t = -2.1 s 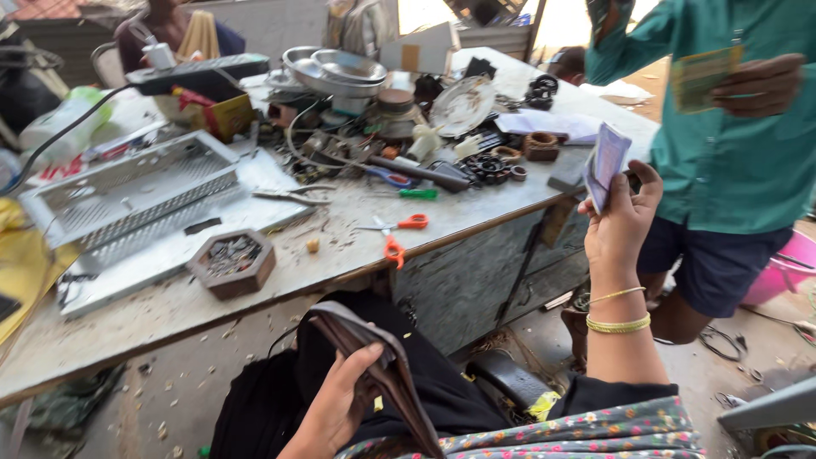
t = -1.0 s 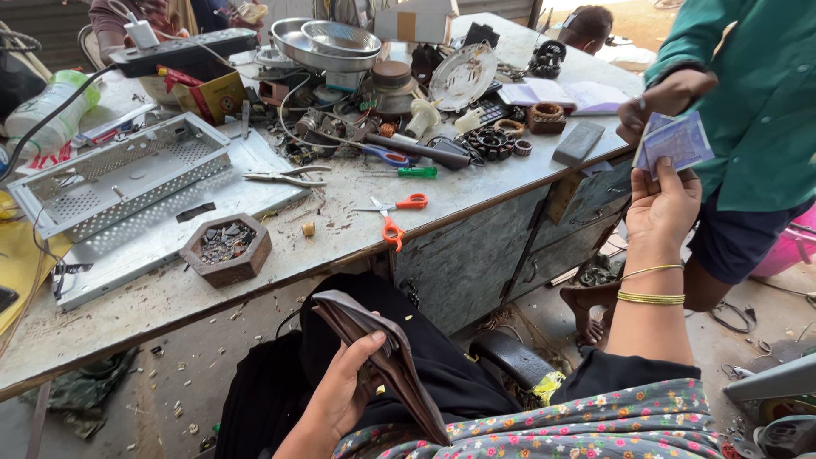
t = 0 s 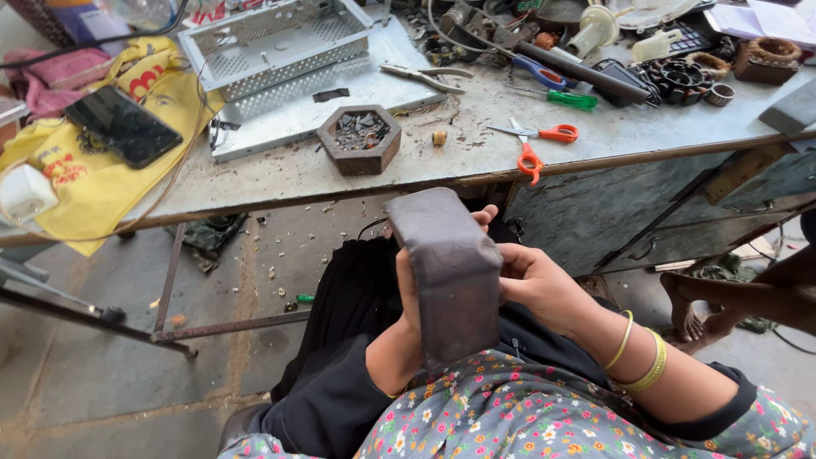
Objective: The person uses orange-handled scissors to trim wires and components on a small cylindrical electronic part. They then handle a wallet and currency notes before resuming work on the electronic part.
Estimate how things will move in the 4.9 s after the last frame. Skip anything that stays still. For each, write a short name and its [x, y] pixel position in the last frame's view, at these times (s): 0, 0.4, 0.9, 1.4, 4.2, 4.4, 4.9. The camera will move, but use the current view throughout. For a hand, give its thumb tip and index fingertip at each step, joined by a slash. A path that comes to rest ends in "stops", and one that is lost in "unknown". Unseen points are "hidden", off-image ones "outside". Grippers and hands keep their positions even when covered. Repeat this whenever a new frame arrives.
brown leather wallet: [449, 268] [413, 247] [457, 266] [464, 261] hidden outside outside
folded yellow-green currency notes: hidden [528, 217] [507, 250] [502, 264] hidden hidden hidden
small yellow cylindrical wire coil: [439, 138] [439, 138] [439, 138] [439, 138] [439, 138] [441, 154] [448, 209]
left hand: [410, 237]/[479, 223] [393, 232]/[426, 202] [463, 258]/[445, 219] [463, 255]/[446, 225] unknown
right hand: [485, 281]/[473, 267] [538, 225]/[524, 215] [514, 254]/[491, 243] [513, 272]/[496, 259] [451, 134]/[439, 114] [451, 131]/[440, 112] [461, 210]/[454, 177]

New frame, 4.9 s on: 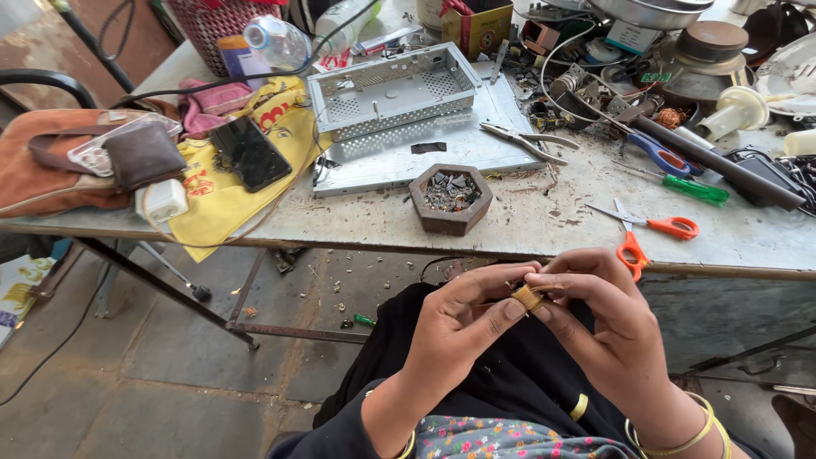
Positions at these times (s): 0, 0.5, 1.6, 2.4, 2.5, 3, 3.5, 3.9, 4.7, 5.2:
small yellow cylindrical wire coil: [527, 297] [522, 346] [463, 341] [477, 349] [479, 351] [510, 331] [521, 323] [521, 331] [507, 336] [486, 297]
left hand: [516, 308]/[525, 272] [527, 408]/[512, 360] [493, 373]/[497, 345] [488, 368]/[509, 351] [494, 371]/[514, 352] [532, 379]/[524, 347] [524, 373]/[522, 343] [516, 389]/[515, 361] [492, 395]/[493, 361] [481, 340]/[474, 311]
right hand: [543, 314]/[541, 279] [564, 426]/[569, 398] [619, 385]/[595, 383] [670, 364]/[644, 355] [677, 369]/[649, 360] [589, 388]/[584, 381] [546, 391]/[557, 381] [577, 396]/[546, 367] [596, 357]/[560, 328] outside

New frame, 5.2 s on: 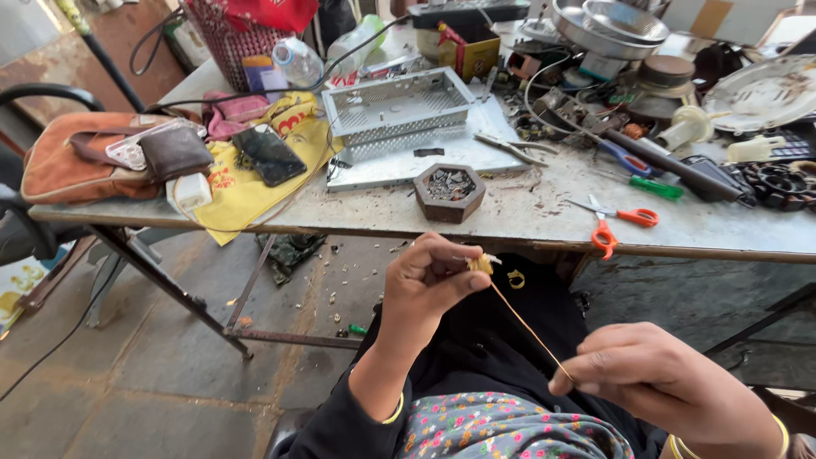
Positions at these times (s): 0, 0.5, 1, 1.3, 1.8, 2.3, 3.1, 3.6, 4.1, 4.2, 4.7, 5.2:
small yellow cylindrical wire coil: [481, 264] [521, 285] [519, 283] [526, 291] [498, 283] [507, 285] [527, 281] [550, 302] [548, 312] [551, 307] [548, 340] [558, 311]
left hand: [481, 277]/[475, 255] [511, 288]/[523, 265] [506, 284]/[523, 272] [520, 299]/[525, 281] [493, 294]/[493, 276] [492, 295]/[503, 277] [527, 297]/[531, 259] [542, 319]/[546, 279] [547, 325]/[549, 289] [553, 332]/[548, 286] [538, 316]/[556, 340] [554, 330]/[548, 291]
right hand: [596, 394]/[566, 379] [636, 264]/[647, 232] [564, 288]/[569, 264] [545, 293]/[542, 274] [523, 307]/[524, 298] [540, 293]/[545, 280] [560, 303]/[571, 274] [555, 319]/[559, 289] [571, 302]/[566, 301] [577, 300]/[571, 298] [574, 329]/[575, 326] [589, 326]/[603, 296]

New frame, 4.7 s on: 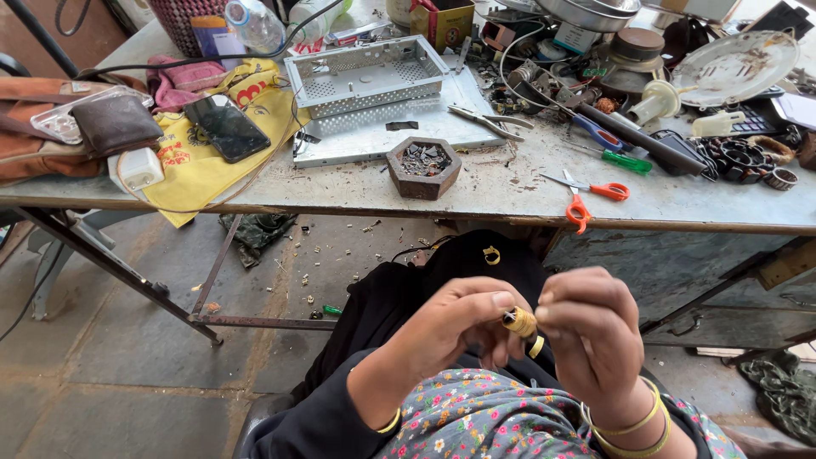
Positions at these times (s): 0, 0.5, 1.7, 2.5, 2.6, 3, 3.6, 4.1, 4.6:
small yellow cylindrical wire coil: [519, 321] [528, 292] [507, 284] [502, 281] [492, 280] [506, 282] [488, 266] [503, 284] [522, 297]
left hand: [508, 298]/[526, 321] [524, 312]/[519, 272] [500, 302]/[503, 271] [498, 297]/[480, 273] [493, 295]/[480, 264] [493, 299]/[507, 266] [489, 288]/[489, 253] [505, 306]/[508, 272] [515, 315]/[528, 279]
right hand: [544, 310]/[546, 307] [559, 307]/[574, 276] [535, 311]/[544, 307] [523, 297]/[529, 288] [520, 298]/[523, 290] [532, 289]/[540, 281] [521, 305]/[528, 294] [540, 289]/[547, 280] [555, 275]/[560, 268]

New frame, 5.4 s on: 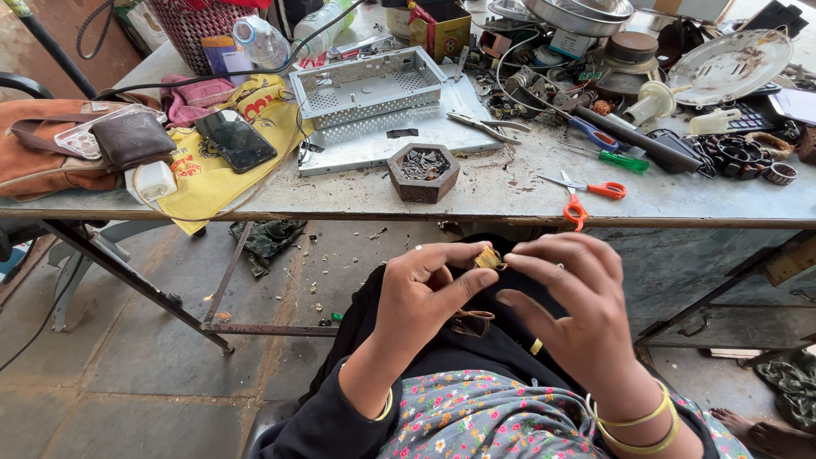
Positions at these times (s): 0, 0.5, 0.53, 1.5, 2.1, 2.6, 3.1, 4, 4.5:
small yellow cylindrical wire coil: [488, 259] [497, 268] [497, 268] [500, 267] [467, 249] [485, 251] [498, 264] [354, 191] [494, 258]
left hand: [489, 278]/[481, 247] [494, 285]/[500, 252] [494, 284]/[501, 253] [497, 280]/[506, 253] [452, 251]/[471, 237] [480, 261]/[483, 237] [487, 272]/[498, 252] [372, 208]/[368, 192] [482, 267]/[487, 245]
right hand: [510, 286]/[517, 255] [521, 271]/[517, 259] [518, 274]/[514, 260] [572, 249]/[572, 238] [537, 306]/[532, 292] [579, 263]/[554, 274] [595, 297]/[617, 208] [539, 272]/[537, 262] [517, 286]/[501, 255]

